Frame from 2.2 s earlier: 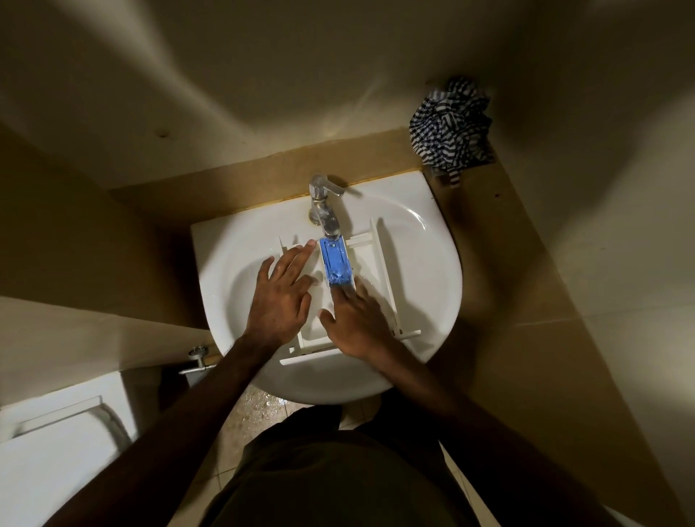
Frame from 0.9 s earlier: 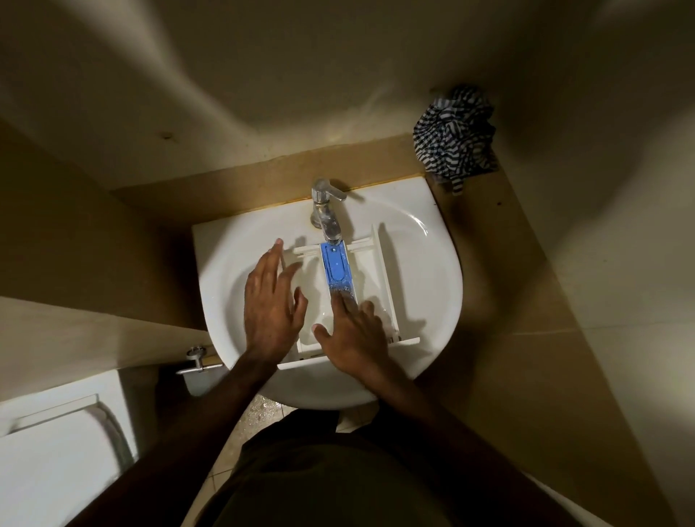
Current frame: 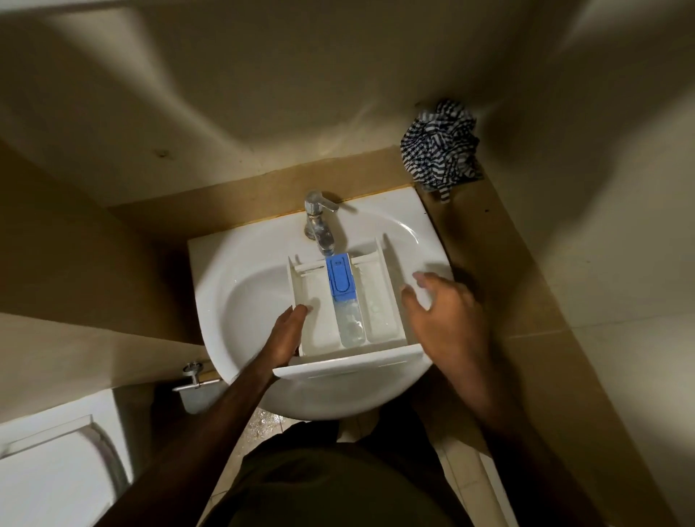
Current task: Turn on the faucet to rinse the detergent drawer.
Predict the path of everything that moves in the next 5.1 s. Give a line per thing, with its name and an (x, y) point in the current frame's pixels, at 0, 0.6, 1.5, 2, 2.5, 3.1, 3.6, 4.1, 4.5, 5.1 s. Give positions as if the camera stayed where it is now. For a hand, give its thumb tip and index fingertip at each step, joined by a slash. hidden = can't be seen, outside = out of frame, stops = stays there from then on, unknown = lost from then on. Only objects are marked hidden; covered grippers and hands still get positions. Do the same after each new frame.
white detergent drawer with blue insert: (345, 308) (367, 295) (366, 299) (362, 301) (366, 300) (363, 303) (359, 300) (354, 291) stops
left hand: (307, 308)/(316, 310) (331, 270)/(332, 280) (318, 248)/(318, 255) (323, 265)/(320, 264) (338, 265)/(323, 261) (330, 267)/(320, 264) (319, 260)/(314, 285) (336, 297)/(330, 268) (358, 274)/(353, 251) (345, 286)/(348, 252)
right hand: (405, 283)/(416, 270) (399, 251)/(395, 257) (399, 262)/(401, 257) (398, 269)/(398, 265) (405, 274)/(407, 265) (402, 277)/(403, 264) (398, 272)/(395, 264) (391, 270)/(388, 262) stops

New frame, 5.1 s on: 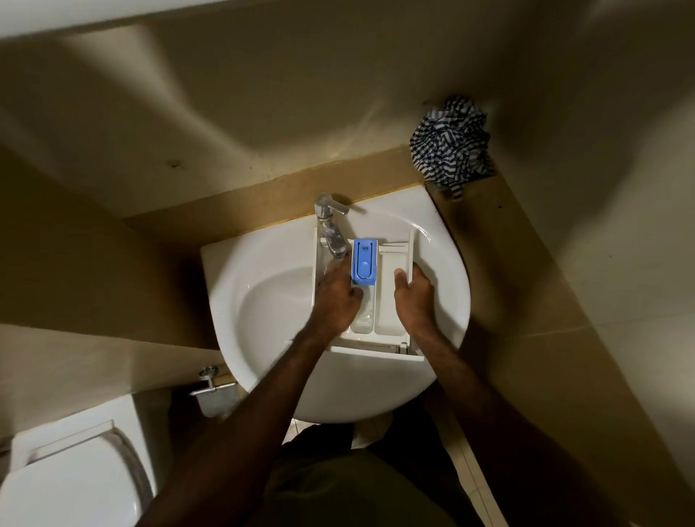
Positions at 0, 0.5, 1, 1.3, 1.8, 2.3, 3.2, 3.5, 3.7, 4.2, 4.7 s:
white detergent drawer with blue insert: (363, 294) (358, 299) (362, 297) (358, 298) (363, 298) (365, 297) (362, 300) (360, 299) (359, 300) (380, 305) (383, 297)
left hand: (356, 289)/(359, 254) (349, 311)/(343, 309) (354, 311)/(346, 284) (356, 298)/(351, 276) (354, 322)/(343, 301) (359, 301)/(336, 295) (349, 300)/(342, 279) (343, 311)/(341, 317) (347, 311)/(344, 300) (361, 306)/(364, 304) (365, 295)/(367, 285)
right hand: (401, 272)/(399, 268) (396, 273)/(394, 273) (402, 272)/(395, 272) (397, 273)/(392, 270) (405, 273)/(398, 266) (405, 275)/(400, 269) (402, 278)/(399, 271) (401, 279)/(395, 272) (399, 277)/(393, 271) (441, 236)/(428, 255) (399, 268)/(408, 267)

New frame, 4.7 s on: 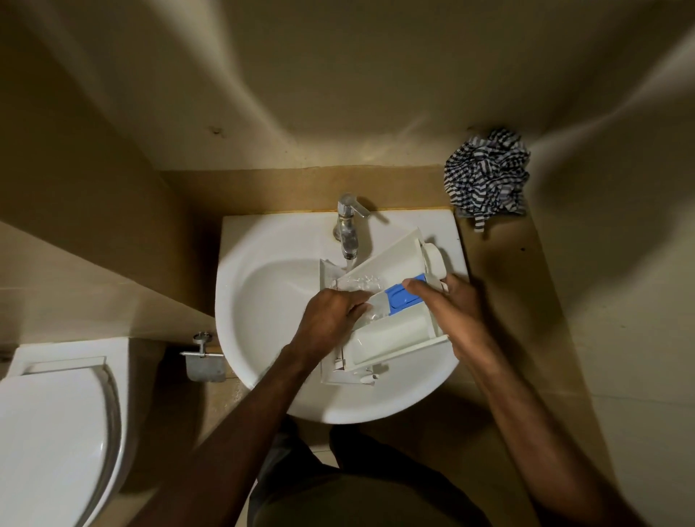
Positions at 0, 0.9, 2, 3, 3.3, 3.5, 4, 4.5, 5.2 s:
white detergent drawer with blue insert: (382, 308) (393, 306) (390, 307) (388, 312) (391, 306) (386, 305) (388, 292) (386, 297) (386, 270)
left hand: (365, 301)/(371, 293) (339, 266)/(336, 271) (341, 254)/(335, 277) (352, 264)/(344, 277) (358, 264)/(354, 273) (357, 266)/(352, 267) (362, 261)/(355, 262) (363, 271)/(357, 277) (352, 254)/(345, 285)
right hand: (404, 282)/(414, 284) (409, 290)/(433, 275) (405, 265)/(435, 246) (408, 268)/(439, 266) (413, 261)/(443, 263) (409, 261)/(442, 263) (410, 246)/(442, 249) (404, 251)/(436, 249) (406, 228)/(438, 233)

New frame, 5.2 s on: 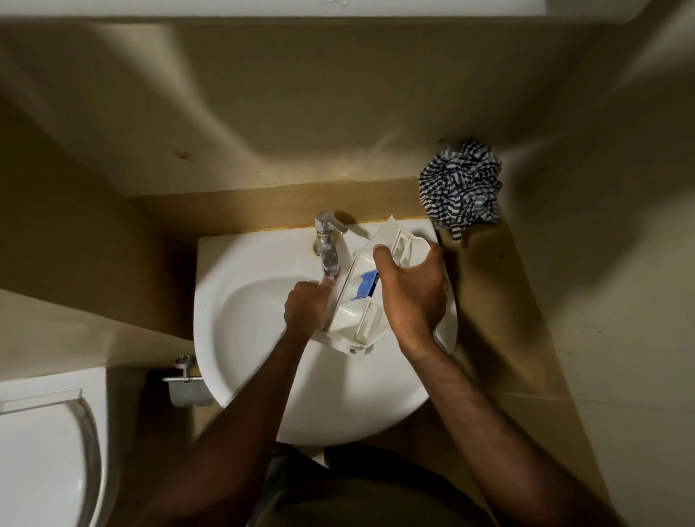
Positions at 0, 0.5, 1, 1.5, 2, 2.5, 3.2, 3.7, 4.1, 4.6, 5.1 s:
white detergent drawer with blue insert: (367, 286) (364, 284) (364, 282) (366, 280) (386, 292) (390, 290) (392, 297) (389, 308) stops
left hand: (333, 270)/(328, 301) (333, 285)/(327, 318) (326, 288)/(323, 315) (330, 284)/(320, 308) (325, 284)/(328, 292) (324, 278)/(331, 284) (330, 270)/(335, 281) (323, 285)/(330, 296) (326, 283)/(329, 283) (315, 281)/(327, 283) (323, 279)/(336, 293)
right hand: (383, 245)/(416, 247) (375, 240)/(408, 245) (382, 235)/(420, 231) (349, 306)/(349, 254) (371, 307)/(388, 268) (378, 300)/(400, 264) (374, 294)/(405, 267) (373, 295)/(407, 276) (378, 300)/(405, 279) (383, 295)/(417, 283) (375, 295)/(405, 277)

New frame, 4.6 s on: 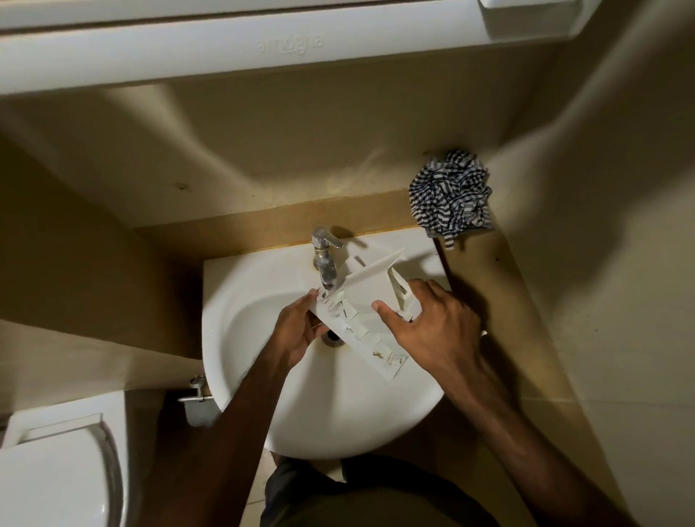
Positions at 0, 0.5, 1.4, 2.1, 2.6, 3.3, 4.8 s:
white detergent drawer with blue insert: (382, 313) (384, 316) (386, 324) (376, 322) (374, 326) (375, 323) (387, 299)
left hand: (316, 295)/(328, 296) (323, 292)/(338, 305) (336, 295)/(341, 304) (323, 297)/(331, 292) (323, 292)/(330, 292) (328, 299)/(339, 307) (322, 291)/(330, 293)
right hand: (378, 305)/(412, 291) (370, 305)/(399, 286) (378, 301)/(401, 299) (371, 296)/(387, 311) (377, 299)/(393, 315) (389, 292)/(400, 316) (415, 290)/(416, 286)

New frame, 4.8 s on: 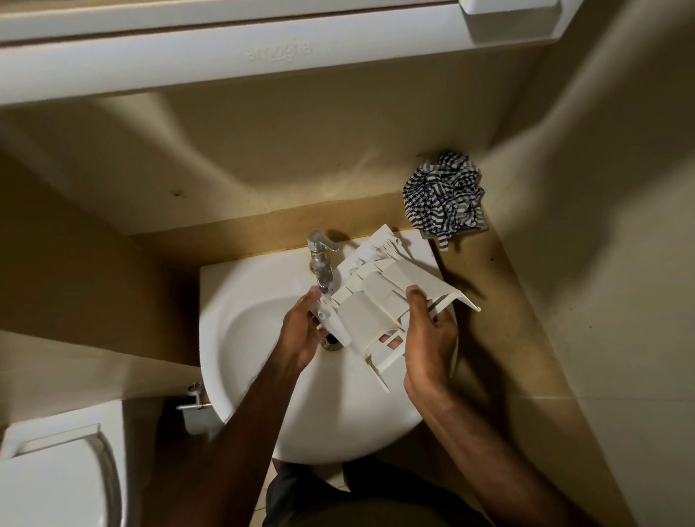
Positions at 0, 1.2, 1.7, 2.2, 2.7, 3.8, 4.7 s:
white detergent drawer with blue insert: (384, 301) (333, 352) (324, 333) (332, 327) (331, 326) (327, 327) (324, 325)
left hand: (319, 295)/(327, 296) (282, 321)/(301, 323) (299, 340)/(282, 322) (312, 339)/(288, 316) stops
right hand: (411, 290)/(412, 287) (368, 320)/(362, 330) (357, 295)/(360, 273) (335, 322)/(337, 292) (346, 322)/(348, 288) (338, 338)/(335, 303) (347, 306)/(347, 284)

